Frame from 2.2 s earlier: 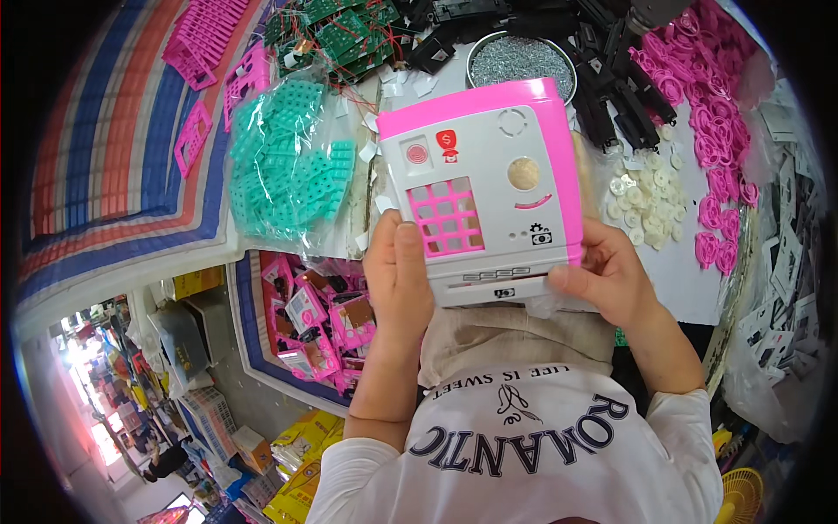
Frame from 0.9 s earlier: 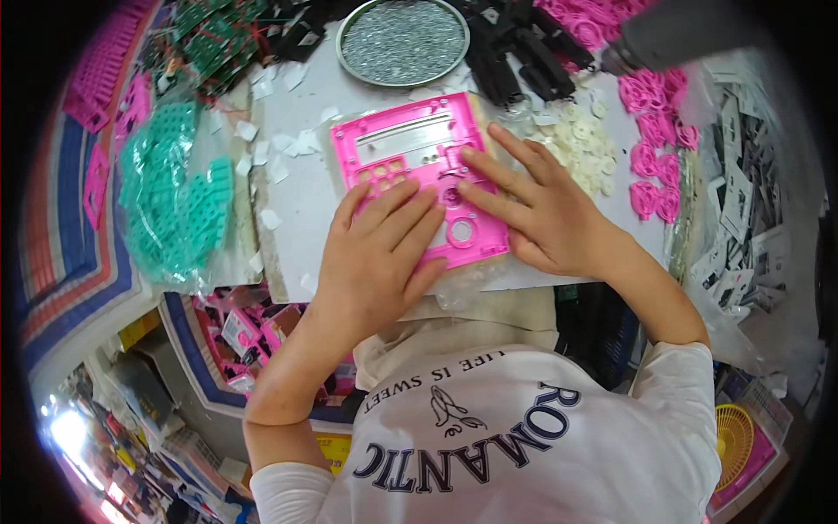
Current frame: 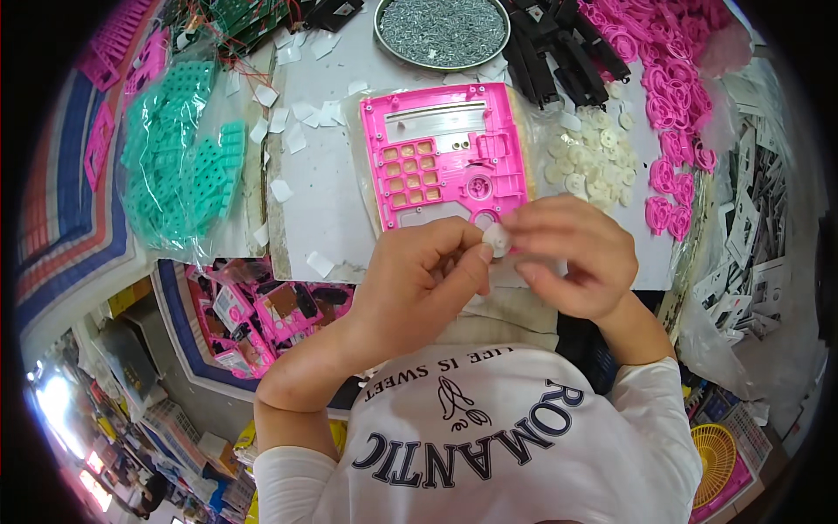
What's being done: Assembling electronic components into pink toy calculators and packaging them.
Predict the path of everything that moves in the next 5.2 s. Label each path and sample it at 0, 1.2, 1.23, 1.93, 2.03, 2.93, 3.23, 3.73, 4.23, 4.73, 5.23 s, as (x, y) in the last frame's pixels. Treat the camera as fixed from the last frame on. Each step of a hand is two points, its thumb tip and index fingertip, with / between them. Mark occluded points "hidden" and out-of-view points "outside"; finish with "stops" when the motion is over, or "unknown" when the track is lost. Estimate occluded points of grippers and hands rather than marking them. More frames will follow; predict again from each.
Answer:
small white plastic disc: (496, 240) (477, 187) stops
gray electric screwdriver: (733, 48) (733, 48) (733, 48) (733, 48) (733, 48) (702, 79) (726, 228) (717, 209) (687, 184) (647, 184) (731, 155)
left hand: (476, 249)/(486, 265) (433, 229)/(431, 215) (433, 230)/(430, 215) (427, 8)/(419, 7) (427, 30)/(421, 29) (471, 213)/(474, 205) (486, 220)/(486, 214) (486, 245)/(485, 199) (475, 250)/(480, 204) (479, 243)/(483, 210) (243, 145)/(225, 142)
right hand: (508, 258)/(517, 233) (495, 180)/(495, 170) (492, 180)/(492, 169) (491, 179)/(505, 163) (490, 174)/(502, 154) (661, 103)/(560, 21) (700, 327)/(665, 203) (717, 268)/(667, 160) (625, 201)/(564, 118) (490, 228)/(502, 185) (727, 174)/(682, 96)

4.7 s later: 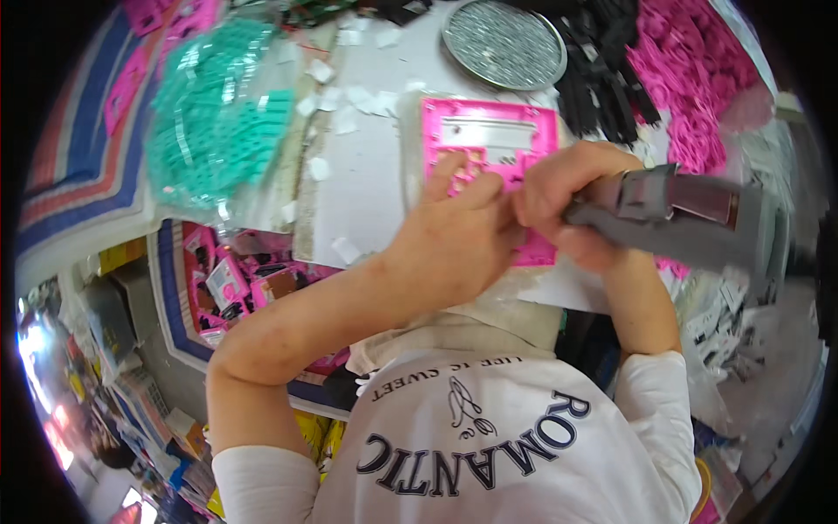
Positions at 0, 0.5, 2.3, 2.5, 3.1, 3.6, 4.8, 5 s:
gray electric screwdriver: (674, 220) (746, 208) hidden hidden hidden hidden hidden hidden
brown-backed circuit board with wires: hidden hidden hidden hidden hidden hidden (448, 176) (510, 244)
left hand: (504, 254)/(514, 224) (283, 116)/(265, 109) (314, 46)/(311, 32) outside outside unknown
right hand: (544, 237)/(553, 201) (738, 221)/(711, 152) (458, 286)/(447, 181) (457, 290)/(451, 187) (462, 275)/(446, 193) (456, 258)/(445, 181) (540, 165)/(539, 152) (570, 206)/(573, 188)

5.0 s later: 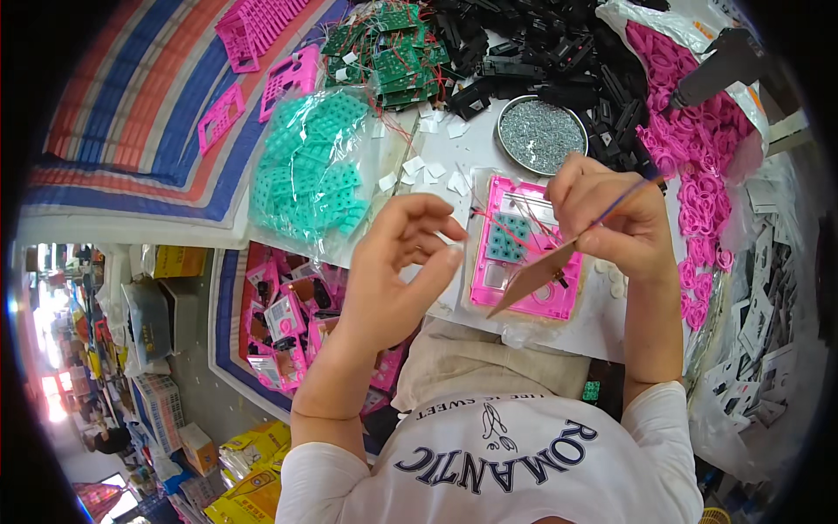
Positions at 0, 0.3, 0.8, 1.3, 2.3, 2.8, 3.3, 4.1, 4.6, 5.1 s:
brown-backed circuit board with wires: (534, 276) (545, 290) (459, 242) (445, 231) (428, 239) (445, 246) (522, 380) (521, 242) (518, 240) (514, 238)
left hand: (454, 257)/(451, 205) (485, 256)/(495, 223) (445, 242)/(467, 216) (421, 224)/(442, 206) (398, 235)/(427, 216) (432, 240)/(449, 220) (506, 388)/(514, 365) (493, 328)/(473, 259) (483, 350)/(482, 278) (506, 328)/(511, 268)
right hand: (570, 250)/(574, 241) (572, 281)/(574, 260) (531, 195)/(496, 190) (508, 230)/(497, 208) (479, 254)/(471, 253) (503, 244)/(488, 231) (595, 398)/(591, 313) (526, 234)/(520, 208) (518, 230)/(515, 195) (530, 257)/(530, 217)

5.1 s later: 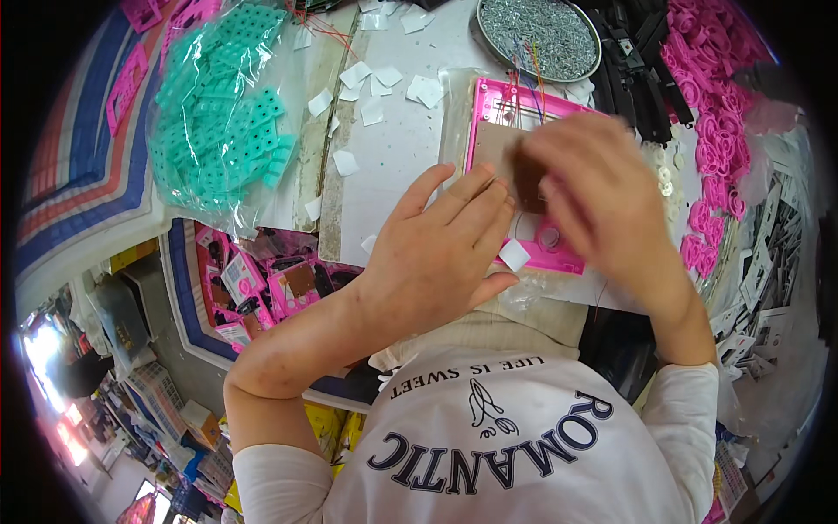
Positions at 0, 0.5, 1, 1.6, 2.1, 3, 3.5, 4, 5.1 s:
gray electric screwdriver: hidden hidden hidden hidden (775, 111) (742, 200) (742, 155) (771, 244) (749, 225)
left hand: (501, 281)/(505, 204) (513, 213)/(507, 178) (557, 20)/(542, 15) (516, 190)/(511, 178) (503, 210)/(505, 201) (505, 206)/(506, 200) (503, 199)/(503, 198) (524, 203)/(528, 195) (510, 148)/(502, 134)
right hand: (533, 191)/(534, 137) (537, 255)/(528, 195) (530, 253)/(525, 197) (538, 260)/(527, 209) unknown

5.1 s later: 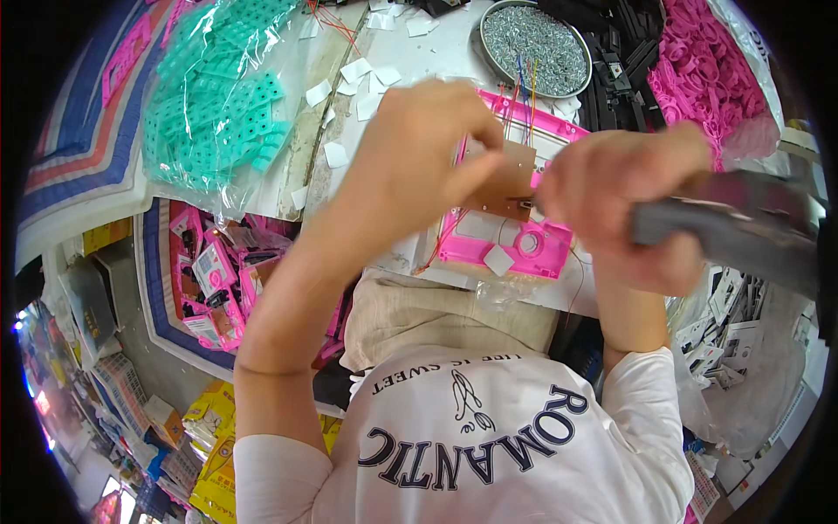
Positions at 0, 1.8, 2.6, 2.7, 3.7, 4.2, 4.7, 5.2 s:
gray electric screwdriver: (720, 229) (732, 85) stops
left hand: (500, 154)/(494, 140) (459, 225)/(461, 222) (461, 247)/(463, 236) (462, 247)/(464, 236) (449, 243)/(461, 229) (464, 247)/(467, 237) (458, 241)/(466, 236) (459, 239)/(464, 237)
right hand: (641, 281)/(594, 182) (497, 224)/(500, 207) (488, 236)/(500, 226) (488, 236)/(500, 226) (494, 235)/(503, 226) stops

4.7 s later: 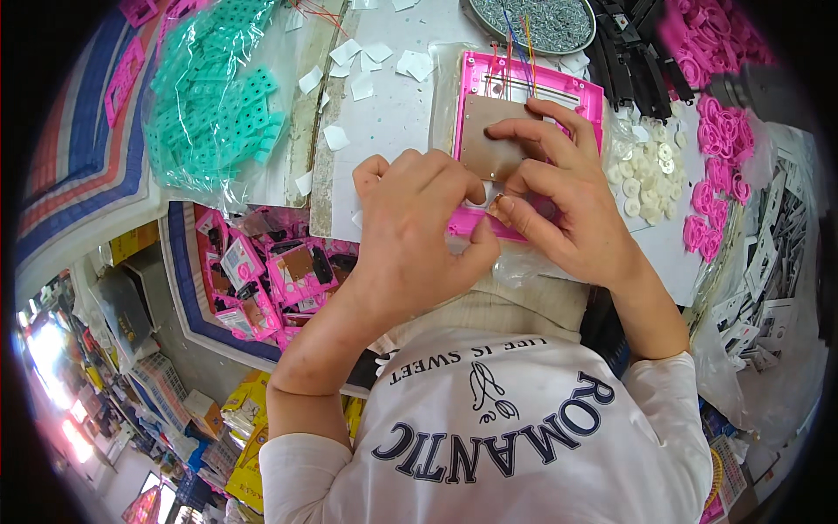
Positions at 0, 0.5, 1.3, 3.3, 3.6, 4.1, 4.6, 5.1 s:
left hand: (467, 213)/(475, 207) (470, 211)/(473, 208) (510, 211)/(511, 211) (468, 202)/(467, 195) (471, 203)/(468, 194) (467, 204)/(466, 196) (489, 188)/(485, 188) (476, 191)/(483, 185)
right hand: (508, 204)/(518, 197) (508, 204)/(519, 199) (531, 208)/(531, 193) (499, 181)/(497, 171) (501, 182)/(499, 173) (500, 184)/(501, 173) (513, 194)/(509, 171) (505, 209)/(510, 194)

